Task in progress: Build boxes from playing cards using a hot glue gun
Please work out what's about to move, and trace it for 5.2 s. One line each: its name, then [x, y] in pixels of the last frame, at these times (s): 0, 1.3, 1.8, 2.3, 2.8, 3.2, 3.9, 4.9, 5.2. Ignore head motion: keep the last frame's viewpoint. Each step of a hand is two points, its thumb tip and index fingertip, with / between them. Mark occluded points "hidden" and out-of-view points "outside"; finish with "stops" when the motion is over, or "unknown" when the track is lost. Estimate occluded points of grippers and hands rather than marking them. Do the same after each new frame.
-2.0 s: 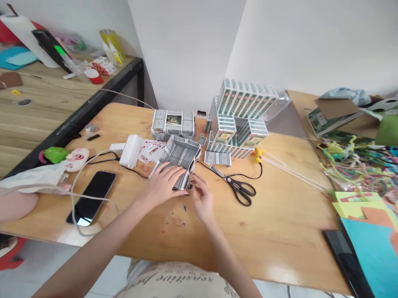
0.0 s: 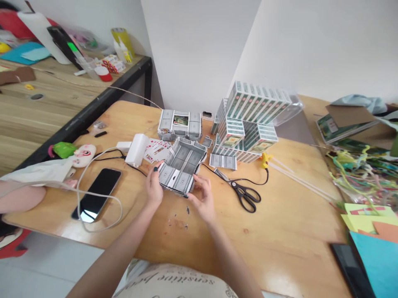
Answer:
open grey playing-card box: [182, 166] [197, 165] [197, 174] [198, 176] [200, 174] [198, 174] [194, 175] [193, 174] [199, 173]
left hand: [156, 169]/[164, 162] [194, 186]/[204, 170] [192, 199]/[198, 182] [194, 200]/[198, 188] [193, 197]/[198, 181] [195, 195]/[197, 183] [196, 200]/[200, 185] [195, 198]/[198, 189] [203, 196]/[209, 187]
right hand: [188, 192]/[193, 177] [203, 185]/[205, 170] [204, 191]/[215, 169] [203, 191]/[214, 170] [207, 190]/[217, 171] [203, 191]/[216, 172] [201, 189]/[212, 168] [201, 189]/[211, 169] [213, 187]/[219, 171]

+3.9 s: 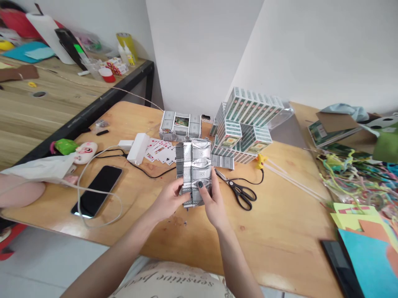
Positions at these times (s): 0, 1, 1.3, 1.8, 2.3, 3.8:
open grey playing-card box: [195, 171] [194, 171] [199, 170] [207, 168] [203, 167] [204, 164]
left hand: [196, 194]/[200, 181] [196, 193]/[198, 186] [203, 191]/[208, 184] [211, 195]/[225, 180] [205, 196]/[219, 181] [204, 195]/[218, 183]
right hand: [201, 185]/[211, 166] [201, 185]/[210, 166] [212, 183]/[218, 169] [215, 195]/[216, 179] [209, 197]/[208, 180] [206, 193]/[208, 182]

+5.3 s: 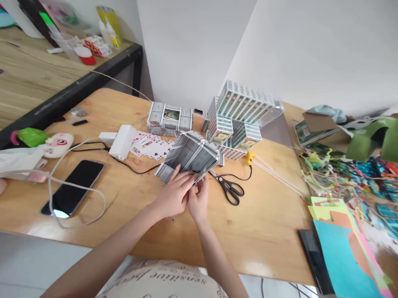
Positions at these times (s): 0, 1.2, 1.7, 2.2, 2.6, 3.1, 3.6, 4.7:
open grey playing-card box: [190, 160] [190, 155] [187, 156] [186, 155] [186, 160] [190, 161] [179, 164] [180, 165]
left hand: [189, 190]/[203, 177] [182, 180]/[196, 167] [179, 176]/[187, 168] [177, 182]/[182, 169] [172, 181]/[171, 168] [178, 188]/[173, 172] [184, 188]/[189, 174] [179, 194]/[181, 181]
right hand: [192, 184]/[198, 172] [194, 188]/[196, 173] [187, 181]/[188, 172] [182, 175]/[190, 173] [183, 172]/[196, 178] [187, 172]/[199, 177] [192, 179]/[193, 186] [190, 179]/[194, 186]

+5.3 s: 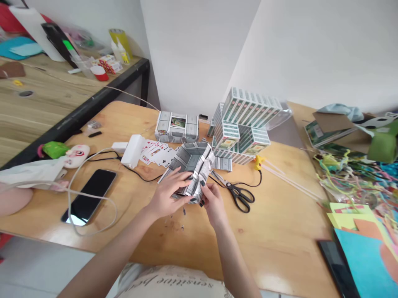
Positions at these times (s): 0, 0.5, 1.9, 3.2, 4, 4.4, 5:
yellow hot glue gun: [259, 161] [259, 161] [251, 197] [221, 183] [222, 181] [221, 182] [224, 190]
left hand: [191, 196]/[193, 185] [194, 198]/[200, 193] [189, 195]/[193, 187] [194, 199]/[196, 194] stops
right hand: [203, 184]/[204, 189] [229, 180]/[225, 184] [249, 212]/[245, 209] [226, 192]/[229, 190] [230, 192]/[230, 191] [230, 193]/[230, 192] [228, 199]/[231, 202]

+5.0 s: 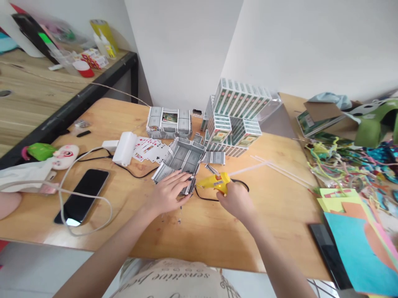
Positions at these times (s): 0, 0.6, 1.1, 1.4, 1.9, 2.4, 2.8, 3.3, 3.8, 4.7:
yellow hot glue gun: [217, 182] [236, 189] [234, 194] [233, 194] [227, 195] [225, 205] stops
left hand: [188, 193]/[191, 186] [187, 193]/[193, 186] [188, 196]/[193, 185] [187, 197]/[191, 187] [185, 205]/[186, 203] [194, 203]/[195, 196] [195, 199]/[197, 195] [193, 197]/[196, 194] [192, 197]/[195, 198] [193, 197]/[196, 188]
right hand: [222, 191]/[225, 194] [226, 192]/[226, 191] [223, 194]/[223, 196] [223, 192]/[224, 196] [224, 194]/[225, 203] [205, 190]/[199, 191] [200, 187]/[198, 190] [200, 184]/[194, 186] [202, 180]/[196, 181] [220, 167]/[220, 166]

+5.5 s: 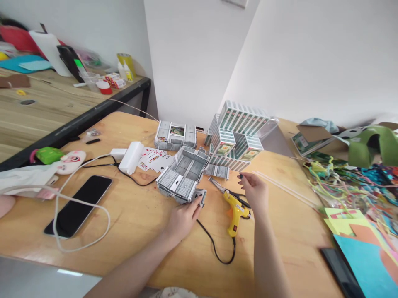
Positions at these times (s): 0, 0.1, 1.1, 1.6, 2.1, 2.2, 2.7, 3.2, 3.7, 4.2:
left hand: [198, 208]/[201, 198] [198, 208]/[201, 199] [160, 196]/[152, 182] [169, 197]/[162, 177] [164, 192]/[168, 176] [164, 192]/[168, 174] [166, 194]/[166, 175] [165, 193]/[169, 176] [177, 200]/[181, 179] [179, 200]/[184, 180]
right hand: [242, 176]/[240, 175] [240, 177]/[238, 176] [191, 207]/[199, 190] [196, 204]/[204, 186] [197, 201]/[194, 186] [197, 202]/[194, 187] [197, 202]/[193, 191] [195, 203]/[195, 195] [194, 202]/[198, 186] [194, 202]/[198, 185]

